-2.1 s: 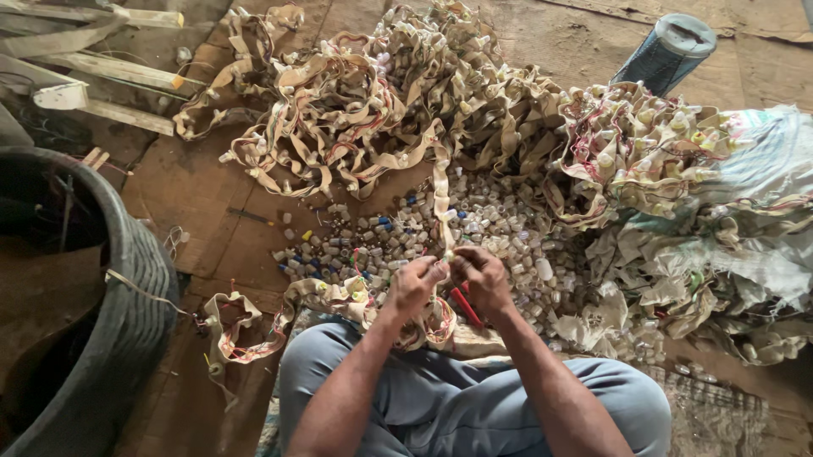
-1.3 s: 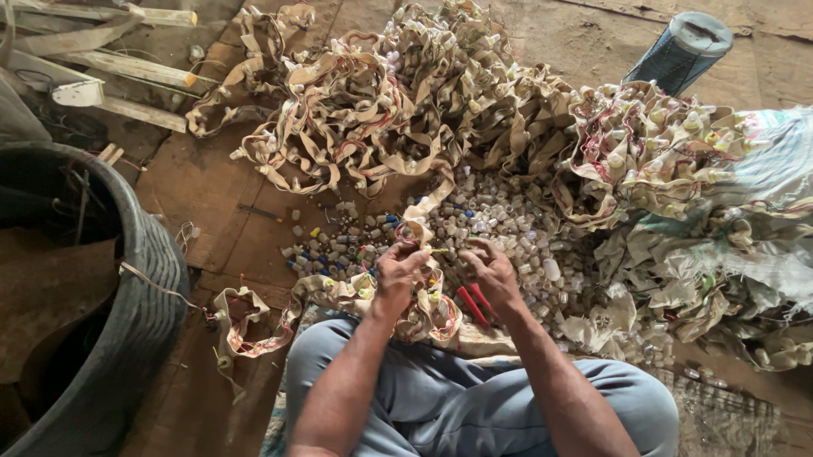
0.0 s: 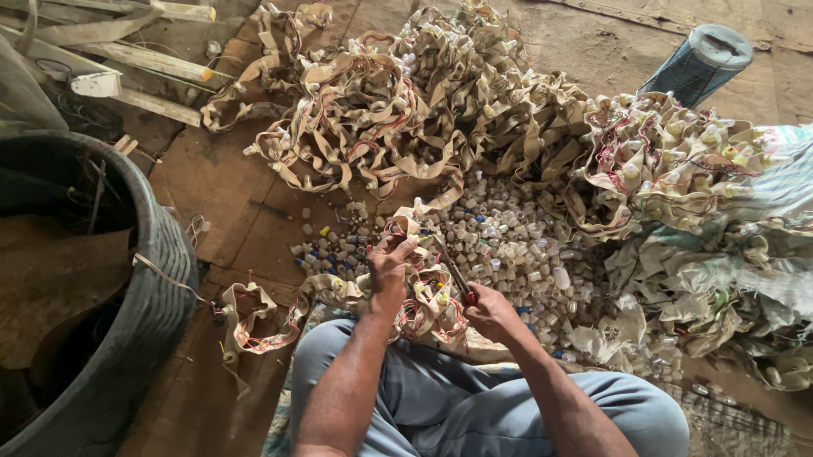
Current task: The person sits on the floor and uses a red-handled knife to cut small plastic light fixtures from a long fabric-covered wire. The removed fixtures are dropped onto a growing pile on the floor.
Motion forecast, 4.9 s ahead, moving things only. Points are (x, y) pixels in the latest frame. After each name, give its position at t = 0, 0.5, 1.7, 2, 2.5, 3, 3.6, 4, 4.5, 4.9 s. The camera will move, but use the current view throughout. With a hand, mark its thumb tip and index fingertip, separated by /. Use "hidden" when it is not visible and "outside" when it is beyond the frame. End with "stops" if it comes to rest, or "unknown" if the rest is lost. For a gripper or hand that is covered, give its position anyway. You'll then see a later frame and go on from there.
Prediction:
red-handled cutting tool: (457, 277) (459, 274) (489, 310) (489, 310) (489, 310) (489, 310) (489, 310) (489, 310) (489, 310) (470, 295)
long beige fabric-covered wire with light fixtures: (409, 239) (411, 237) (461, 274) (465, 275) (455, 261) (453, 259) (445, 256) (438, 255) (435, 254) (429, 248)
left hand: (413, 239)/(411, 234) (413, 241)/(411, 236) (445, 294)/(451, 281) (446, 300)/(453, 292) (451, 259)/(460, 270) (456, 259)/(460, 269) (451, 265)/(455, 259) (444, 267)/(447, 260) (446, 261)/(449, 264) (440, 256)/(442, 256)
right hand: (468, 309)/(467, 303) (465, 301)/(476, 290) (478, 261)/(470, 259) (476, 262)/(468, 262) (468, 268)/(468, 263) (483, 268)/(470, 256) (463, 271)/(461, 264) (471, 267)/(466, 260) (461, 273)/(463, 249) (470, 303)/(486, 290)

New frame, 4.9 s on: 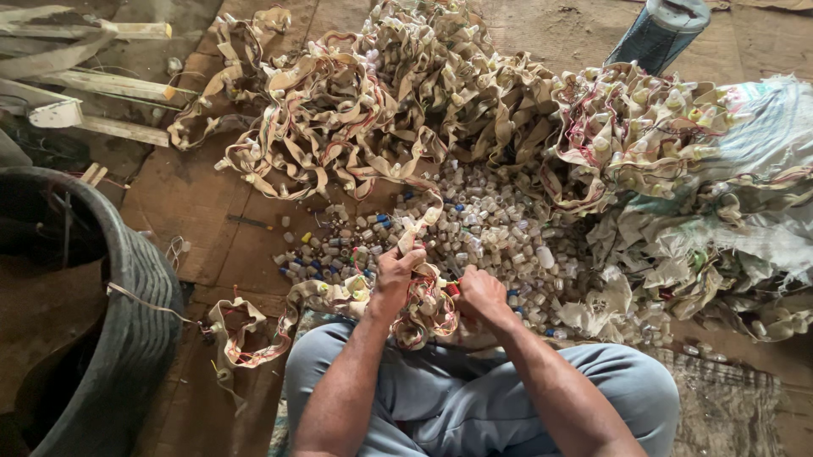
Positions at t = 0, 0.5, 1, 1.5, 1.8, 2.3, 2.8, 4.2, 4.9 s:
red-handled cutting tool: (453, 288) (453, 269) (443, 281) (442, 277) (438, 270) (454, 269) (458, 296) stops
long beige fabric-covered wire with light fixtures: (409, 246) (400, 242) (390, 241) (395, 241) (396, 240) (400, 244) (446, 260) (434, 253) (432, 250)
left hand: (420, 252)/(422, 252) (409, 245)/(414, 244) (396, 239)/(392, 228) (405, 243)/(409, 231) (405, 239)/(407, 228) (406, 253)/(412, 248) (432, 287)/(437, 276) (433, 261)/(434, 255) (433, 259)/(434, 253)
right hand: (456, 295)/(471, 282) (452, 286)/(452, 282) (458, 307)/(463, 295) (457, 304)/(462, 296) (444, 293)/(444, 296) (449, 283)/(454, 277) (454, 253)/(447, 254) (458, 263)/(447, 256) (460, 254)/(464, 237)

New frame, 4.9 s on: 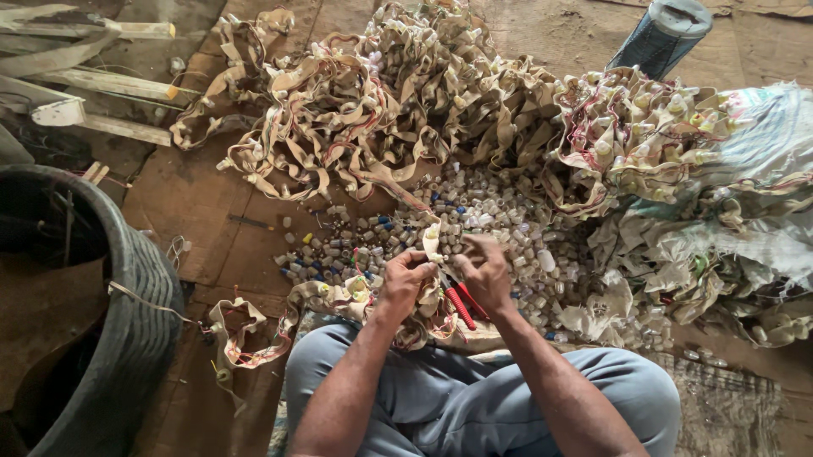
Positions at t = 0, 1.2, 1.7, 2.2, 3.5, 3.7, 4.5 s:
red-handled cutting tool: (459, 298) (459, 298) (446, 288) (463, 275) (441, 281) (436, 279) (467, 303)
long beige fabric-covered wire with light fixtures: (433, 254) (422, 253) (408, 249) (399, 246) (397, 242) (397, 242) (443, 262)
left hand: (433, 263)/(435, 257) (434, 263)/(415, 237) (417, 256)/(396, 234) (406, 248)/(389, 231) (404, 248)/(393, 230) (404, 247)/(392, 229) (436, 288)/(448, 285)
right hand: (460, 258)/(465, 242) (449, 255)/(447, 269) (451, 311)/(468, 296) (460, 287)/(467, 302) (441, 302)/(453, 289) (439, 300)/(438, 302) (456, 260)/(452, 255)

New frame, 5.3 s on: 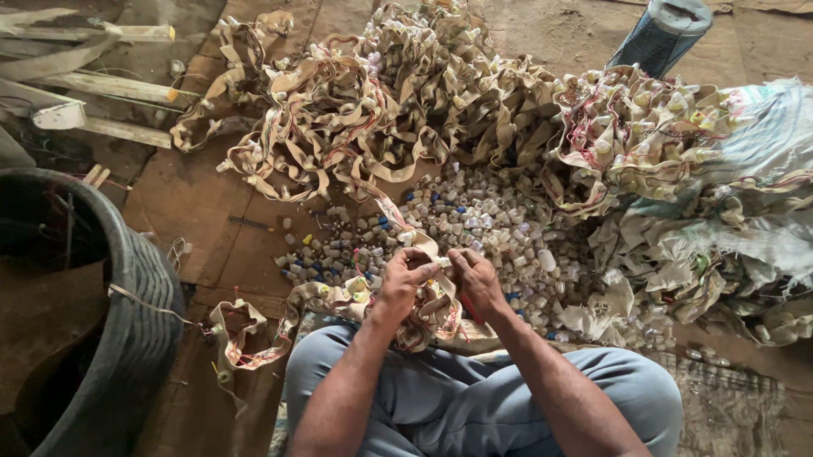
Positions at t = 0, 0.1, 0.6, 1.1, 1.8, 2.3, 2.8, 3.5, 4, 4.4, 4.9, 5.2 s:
red-handled cutting tool: (465, 306) (465, 306) (465, 306) (465, 306) (465, 306) (465, 306) (454, 277) (438, 287) (437, 281) (439, 280) (458, 277) (463, 294)
long beige fabric-covered wire with light fixtures: (433, 259) (435, 259) (430, 258) (428, 258) (422, 257) (414, 256) (393, 252) (379, 248) (383, 248) (384, 247) (392, 246) (417, 249)
left hand: (435, 264)/(427, 253) (439, 267)/(430, 257) (434, 265)/(426, 258) (436, 264)/(427, 257) (430, 263)/(414, 257) (429, 262)/(412, 246) (410, 252)/(392, 236) (395, 246)/(378, 232) (401, 248)/(385, 232) (396, 244)/(381, 229) (405, 253)/(394, 231) (420, 267)/(431, 247)
right hand: (451, 256)/(446, 264) (452, 261)/(449, 265) (457, 269)/(447, 254) (475, 248)/(475, 234) (455, 254)/(452, 260) (457, 253)/(454, 254) (458, 296)/(467, 293) (456, 311)/(452, 302) (453, 308)/(447, 298) (430, 295)/(444, 305) (458, 284)/(463, 287) (456, 282)/(463, 271)

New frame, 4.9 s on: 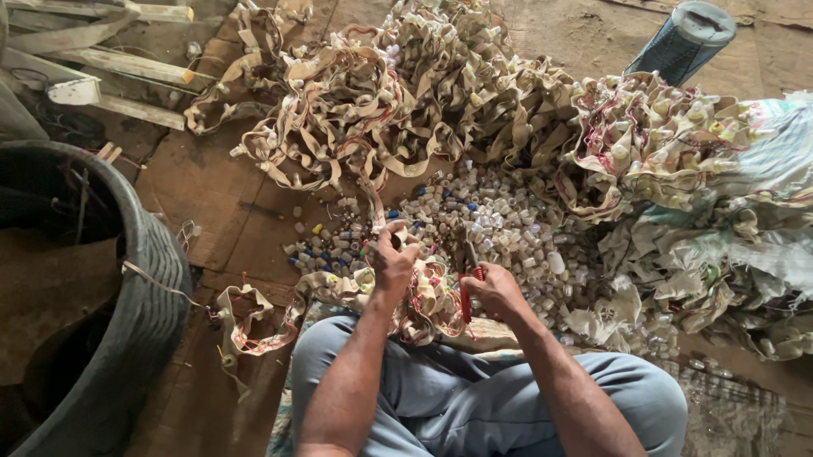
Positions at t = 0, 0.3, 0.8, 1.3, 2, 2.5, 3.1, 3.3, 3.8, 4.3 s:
red-handled cutting tool: (467, 273) (470, 290) (477, 297) (477, 297) (477, 297) (477, 297) (477, 297) (477, 297) (477, 297) (471, 286)
long beige fabric-covered wire with light fixtures: (401, 239) (427, 243) (459, 253) (448, 254) (447, 256) (447, 256) (443, 254) (446, 255) (436, 252) (415, 249)
left hand: (415, 247)/(404, 224) (429, 261)/(441, 242) (452, 299)/(464, 286) (449, 262)/(456, 258) (447, 261)/(449, 250) (444, 258)/(447, 247) (442, 257)/(445, 247) (444, 257)/(446, 246) (446, 257)/(444, 256) (432, 255)/(424, 251)
right hand: (465, 281)/(470, 284) (463, 278)/(470, 268) (469, 254)/(466, 251) (460, 264)/(455, 257) (457, 260)/(455, 263) (465, 267)/(458, 259) (479, 251)/(483, 234) (454, 261)/(452, 256) (467, 260)/(462, 254) (471, 292)/(483, 271)

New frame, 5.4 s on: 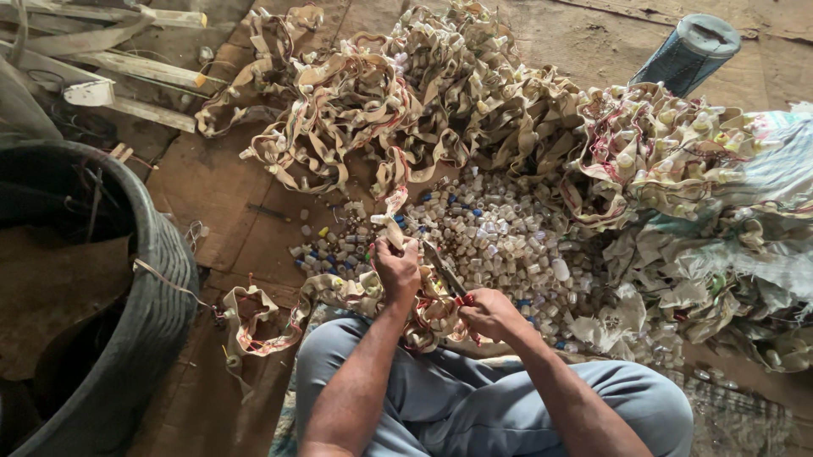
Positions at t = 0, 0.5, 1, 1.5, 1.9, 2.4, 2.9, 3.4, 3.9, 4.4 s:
red-handled cutting tool: (452, 281) (451, 279) (450, 277) (459, 276) (487, 283) (498, 315) stops
long beige fabric-covered wire with light fixtures: (398, 241) (404, 241) (403, 240) (401, 241) (406, 243) (467, 263) (452, 264) (452, 255) stops
left hand: (415, 240)/(406, 241) (420, 243)/(408, 242) (420, 243)/(411, 239) (416, 245)/(409, 242) (419, 252)/(417, 242) (451, 284)/(462, 271) (448, 276)/(440, 262) (458, 257)/(459, 250) stops
right hand: (461, 310)/(463, 319) (462, 308)/(463, 316) (457, 301)/(457, 309) (451, 287)/(465, 308) (477, 286)/(485, 291) (486, 251)/(477, 241) (466, 264)/(458, 258) (474, 274)/(461, 255) (471, 268)/(468, 262) (469, 272)/(465, 253)

